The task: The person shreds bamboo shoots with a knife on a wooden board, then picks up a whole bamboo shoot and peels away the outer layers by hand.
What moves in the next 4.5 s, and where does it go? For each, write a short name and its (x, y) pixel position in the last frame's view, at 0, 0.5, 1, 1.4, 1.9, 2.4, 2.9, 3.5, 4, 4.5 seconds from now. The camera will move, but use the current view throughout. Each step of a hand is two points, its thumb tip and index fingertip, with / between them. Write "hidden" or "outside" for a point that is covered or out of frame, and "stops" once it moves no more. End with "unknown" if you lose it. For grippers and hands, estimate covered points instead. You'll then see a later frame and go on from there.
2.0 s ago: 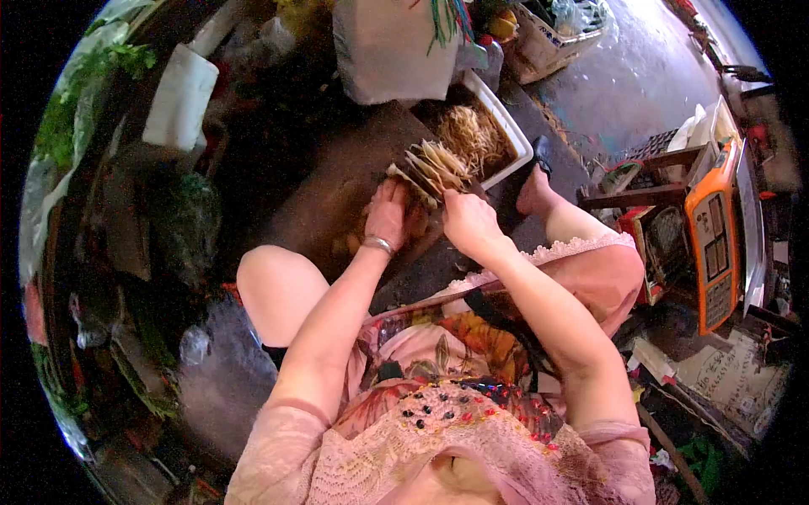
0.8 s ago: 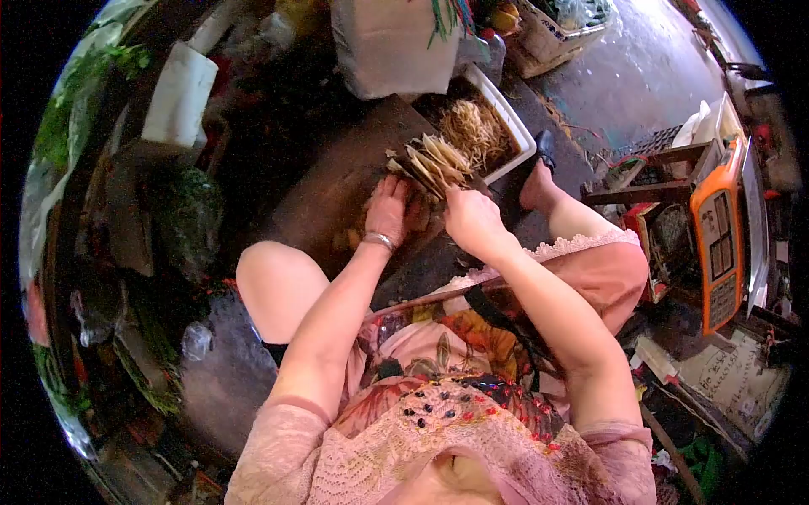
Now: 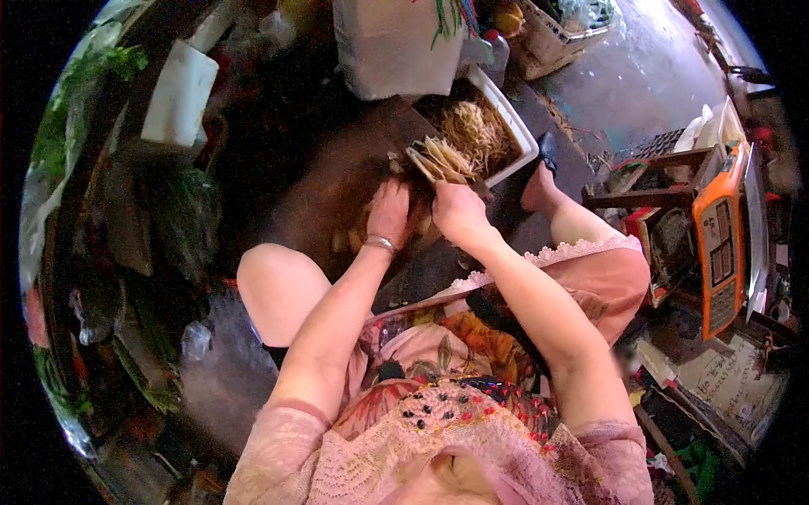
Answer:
kitchen cleaver: (421, 170) (430, 187) (417, 174) (428, 187) (407, 176) (425, 188) (404, 174) (426, 190) (422, 173) (401, 174)
right hand: (443, 200)/(443, 197) (471, 228)/(472, 226) (440, 202)/(444, 199) (467, 225)/(469, 222) (448, 216)/(447, 211) (466, 234)/(467, 228) (441, 213)/(441, 209) (467, 237)/(467, 233) (452, 204)/(453, 201) (439, 213)/(438, 208)

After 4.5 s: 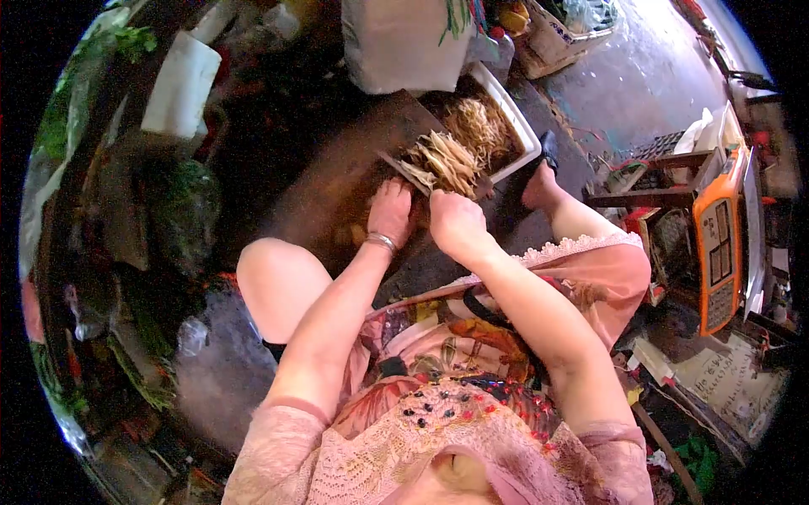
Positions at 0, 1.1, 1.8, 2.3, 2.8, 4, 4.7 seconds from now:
kitchen cleaver: (407, 174) (430, 188) (426, 184) (430, 178) (436, 150) (440, 198) (439, 200)
pile of shredded bamboo shoot: (444, 162) (444, 162) (444, 162) (444, 160) (476, 129) stops
right hand: (444, 213)/(443, 209) (467, 230)/(468, 228) (462, 223)/(463, 222) (468, 211)/(466, 209) (471, 190)/(471, 184) (474, 240)/(476, 234) (476, 247)/(476, 242)

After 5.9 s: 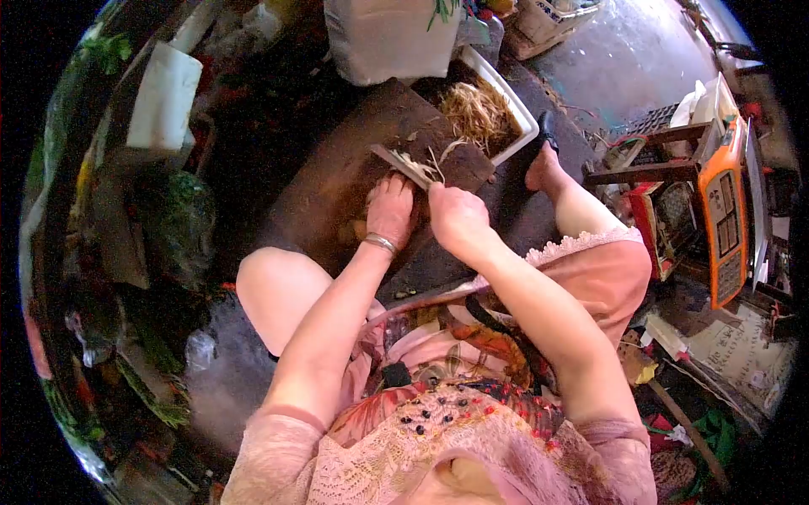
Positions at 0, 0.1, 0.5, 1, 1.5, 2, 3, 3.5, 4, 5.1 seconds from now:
kitchen cleaver: (403, 167) (402, 166) (430, 190) (422, 176) (395, 169) (425, 190) (404, 172) (405, 179) (411, 163) (413, 182)
left hand: (405, 200)/(408, 179) (407, 204)/(409, 185) (405, 195)/(407, 174) (404, 206)/(403, 186) (400, 205)/(402, 190) (405, 201)/(406, 181) (404, 205)/(401, 192) (401, 203)/(399, 190) (399, 215)/(400, 196) (405, 209)/(399, 193)
right hand: (443, 205)/(444, 203) (444, 203)/(445, 200) (476, 235)/(474, 229) (458, 208)/(461, 205) (438, 207)/(437, 204) (466, 233)/(466, 227) (440, 206)/(441, 205) (445, 216)/(445, 214) (443, 200)/(447, 195) (453, 213)/(453, 208)

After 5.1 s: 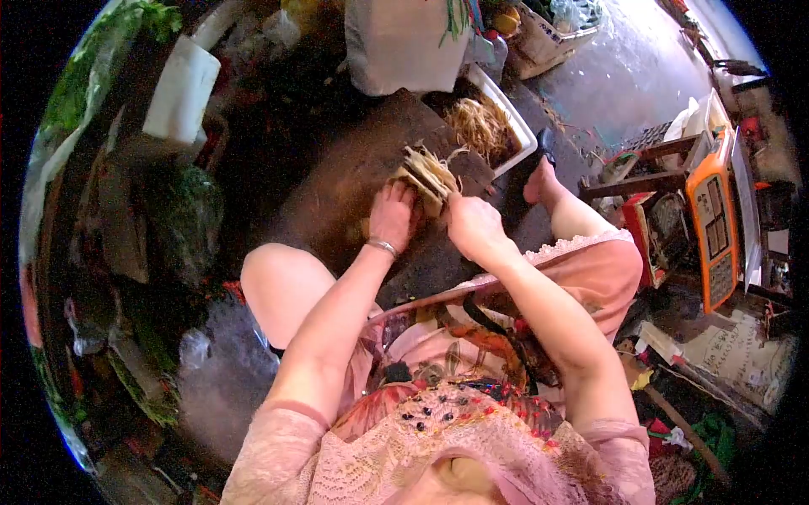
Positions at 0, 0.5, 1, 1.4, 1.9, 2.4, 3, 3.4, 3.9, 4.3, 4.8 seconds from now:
kitchen cleaver: (425, 182) (407, 174) (413, 182) (426, 187) (409, 173) (416, 185) (429, 197) (422, 181) (407, 178) (431, 196) (413, 175)
right hand: (460, 211)/(460, 207) (443, 208)/(443, 208) (451, 219)/(453, 216) (463, 219)/(463, 216) (440, 209)/(438, 202) (455, 225)/(452, 222) (469, 237)/(467, 233) (452, 208)/(451, 206) (444, 214)/(442, 210) (467, 231)/(469, 226) (440, 206)/(441, 203)

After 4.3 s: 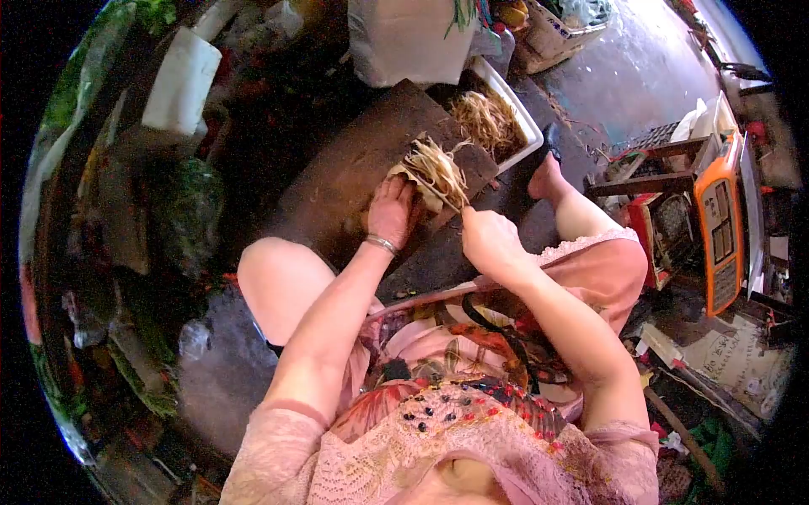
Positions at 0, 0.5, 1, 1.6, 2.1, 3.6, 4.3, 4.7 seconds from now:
kitchen cleaver: (434, 191) (416, 168) (409, 174) (427, 188) (413, 174) (412, 166) (428, 191) (410, 171)
right hand: (470, 227)/(472, 223) (443, 201)/(443, 198) (447, 212)/(447, 209) (469, 230)/(469, 227) (440, 201)/(440, 198) (445, 199)/(451, 196) (469, 231)/(469, 225) (444, 204)/(443, 200)

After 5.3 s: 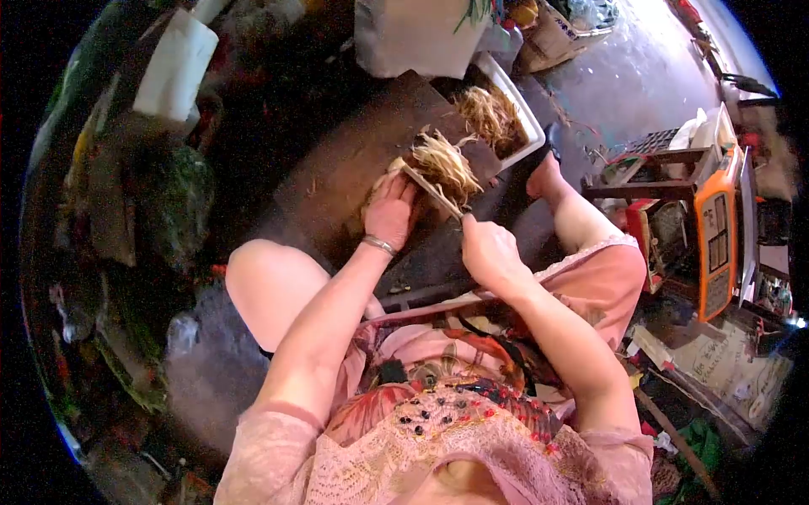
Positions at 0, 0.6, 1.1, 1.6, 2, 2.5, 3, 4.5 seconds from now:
kitchen cleaver: (434, 193) (439, 198) (414, 164) (403, 165) (434, 185) (426, 172) (403, 168) (426, 189)
right hand: (473, 236)/(474, 233) (476, 240)/(480, 235) (445, 198)/(443, 195) (441, 203)/(439, 200) (472, 222)/(474, 218) (457, 205)/(455, 200) (441, 206)/(441, 203) (466, 232)/(468, 230)

